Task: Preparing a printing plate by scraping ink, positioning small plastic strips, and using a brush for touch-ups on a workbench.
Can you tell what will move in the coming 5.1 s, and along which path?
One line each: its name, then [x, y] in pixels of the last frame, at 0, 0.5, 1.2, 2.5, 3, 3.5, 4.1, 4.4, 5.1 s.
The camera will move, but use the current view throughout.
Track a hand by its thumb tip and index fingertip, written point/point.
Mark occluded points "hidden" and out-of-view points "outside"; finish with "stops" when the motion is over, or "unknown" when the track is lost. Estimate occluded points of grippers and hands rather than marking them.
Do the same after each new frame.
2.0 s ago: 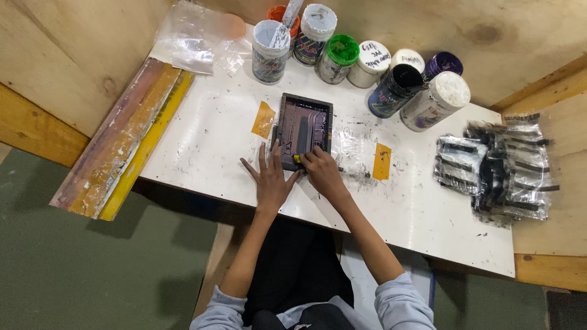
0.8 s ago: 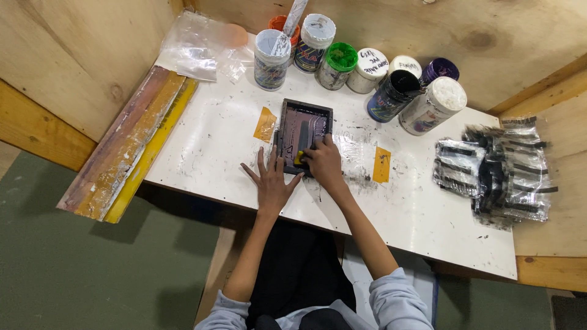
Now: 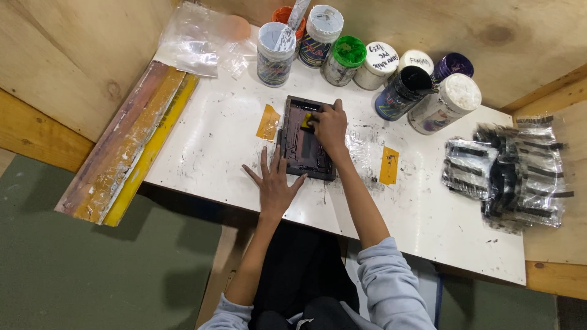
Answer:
small black screen-printing frame: [308, 138] [307, 138] [307, 138] [286, 132] [294, 134] [337, 148] [338, 150] [336, 149] [333, 147]
small yellow squeegee: [309, 121] [330, 116] [334, 122] [339, 119] [375, 116] [382, 118] [369, 120] [359, 121] [354, 132]
left hand: [306, 175]/[287, 161] [304, 174]/[286, 161] [303, 175]/[286, 161] [285, 172]/[264, 159] [287, 178]/[265, 168] [330, 186]/[314, 172] [331, 188]/[312, 168] [330, 187]/[313, 171] [329, 186]/[313, 174]
right hand: [310, 122]/[313, 115] [327, 114]/[335, 110] [336, 121]/[340, 118] [343, 120]/[346, 115] [380, 117]/[384, 114] [386, 119]/[392, 117] [369, 118]/[374, 116] [358, 125]/[365, 122] [350, 134]/[355, 133]

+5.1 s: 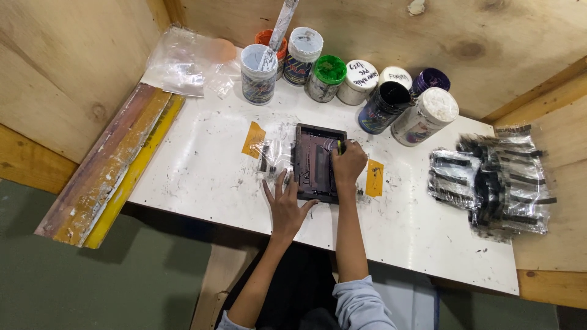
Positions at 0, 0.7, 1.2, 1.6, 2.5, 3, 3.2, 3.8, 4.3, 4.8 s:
small yellow squeegee: [340, 147] [324, 148] [318, 155] [316, 165] [323, 177] [319, 179] [321, 176] [319, 188] [318, 174] [320, 151]
right hand: [337, 149]/[342, 148] [324, 154]/[326, 147] [324, 159]/[320, 152] [326, 168]/[321, 164] [328, 179]/[326, 174] [324, 179]/[322, 177] [326, 176]/[325, 174] [325, 190]/[324, 184] [320, 175]/[321, 168] [321, 151]/[323, 145]

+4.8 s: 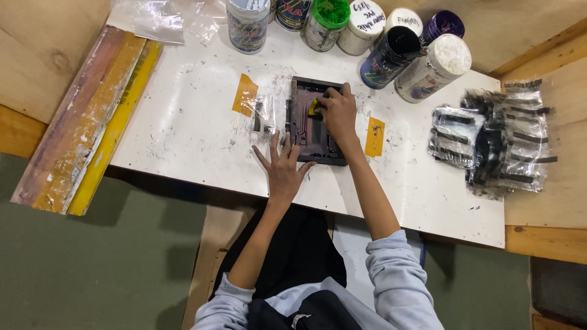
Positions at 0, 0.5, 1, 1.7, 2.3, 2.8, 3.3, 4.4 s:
small black screen-printing frame: [318, 121] [318, 120] [318, 120] [321, 119] [317, 119] [280, 100] [253, 94] [349, 123]
small yellow squeegee: [316, 106] [315, 89] [346, 106] [355, 105] [355, 104] [359, 103] [351, 107] [373, 107]
left hand: [314, 163]/[300, 151] [315, 163]/[299, 150] [312, 159]/[299, 147] [312, 159]/[306, 148] [310, 157]/[300, 146] [269, 150]/[249, 142] [250, 152]/[227, 151] [345, 163]/[331, 152]
right hand: [317, 107]/[318, 100] [317, 90]/[319, 83] [344, 102]/[351, 96] [358, 102]/[364, 98] [360, 101]/[365, 96] [363, 101]/[369, 97] [356, 103]/[362, 100] [369, 104]/[380, 97]

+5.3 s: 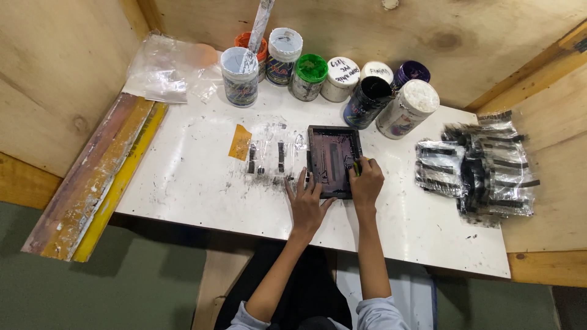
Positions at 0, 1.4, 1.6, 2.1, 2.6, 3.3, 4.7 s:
small yellow squeegee: [358, 166] [354, 158] [357, 147] [342, 152] [348, 140] [337, 143] [334, 181]
right hand: [355, 168]/[358, 162] [348, 159]/[354, 155] [353, 149]/[358, 144] [340, 155]/[344, 146] [347, 142]/[351, 132] [343, 145]/[337, 141] [346, 184]/[336, 182]

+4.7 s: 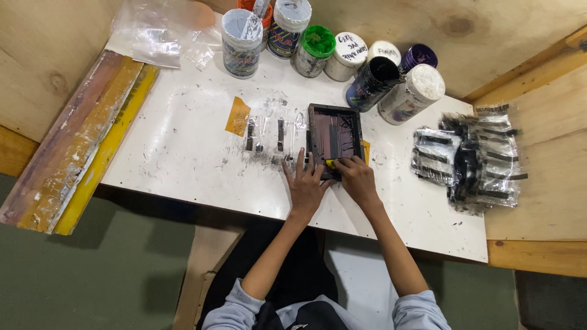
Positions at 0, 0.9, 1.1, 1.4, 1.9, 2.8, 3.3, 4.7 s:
small black screen-printing frame: [336, 142] [335, 143] [335, 142] [335, 142] [337, 139] [339, 140] [353, 136] [148, 131]
small yellow squeegee: [332, 163] [336, 153] [332, 137] [330, 117] [346, 139] [343, 169] [354, 165] [169, 167]
left hand: [332, 181]/[322, 170] [332, 181]/[322, 171] [332, 181]/[322, 171] [333, 181]/[323, 171] [331, 177]/[326, 167] [333, 179]/[328, 166] [329, 178]/[310, 158] [150, 193]/[131, 190]
right hand: [344, 167]/[334, 165] [340, 154]/[338, 148] [336, 139]/[335, 130] [333, 118]/[333, 111] [354, 144]/[353, 134] [339, 180]/[345, 167] [351, 176]/[364, 169] [212, 182]/[205, 158]

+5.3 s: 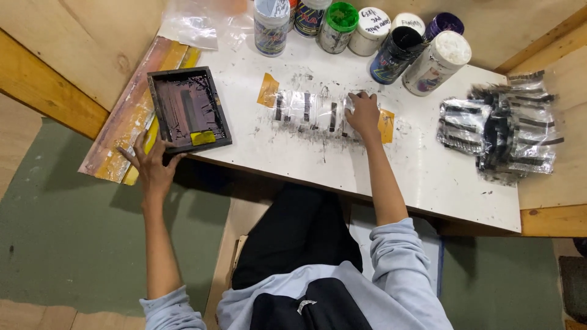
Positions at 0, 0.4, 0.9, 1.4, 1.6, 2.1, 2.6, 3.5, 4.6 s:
clear plastic strip with black bars: [319, 112] [320, 110] [318, 111] [334, 108] [376, 109] [527, 80] [539, 85] [549, 95] [548, 111]
left hand: [184, 152]/[172, 147] [193, 157]/[177, 138] [313, 203]/[315, 196] [337, 168]/[339, 155] [320, 149]/[320, 139] [315, 147]/[314, 140] stops
right hand: [347, 111]/[349, 96] [347, 106]/[356, 97] [364, 109]/[366, 108] [390, 100]/[386, 101] [450, 92]/[445, 95] outside/[583, 93] outside [561, 135]/[562, 142] [542, 159]/[547, 161]

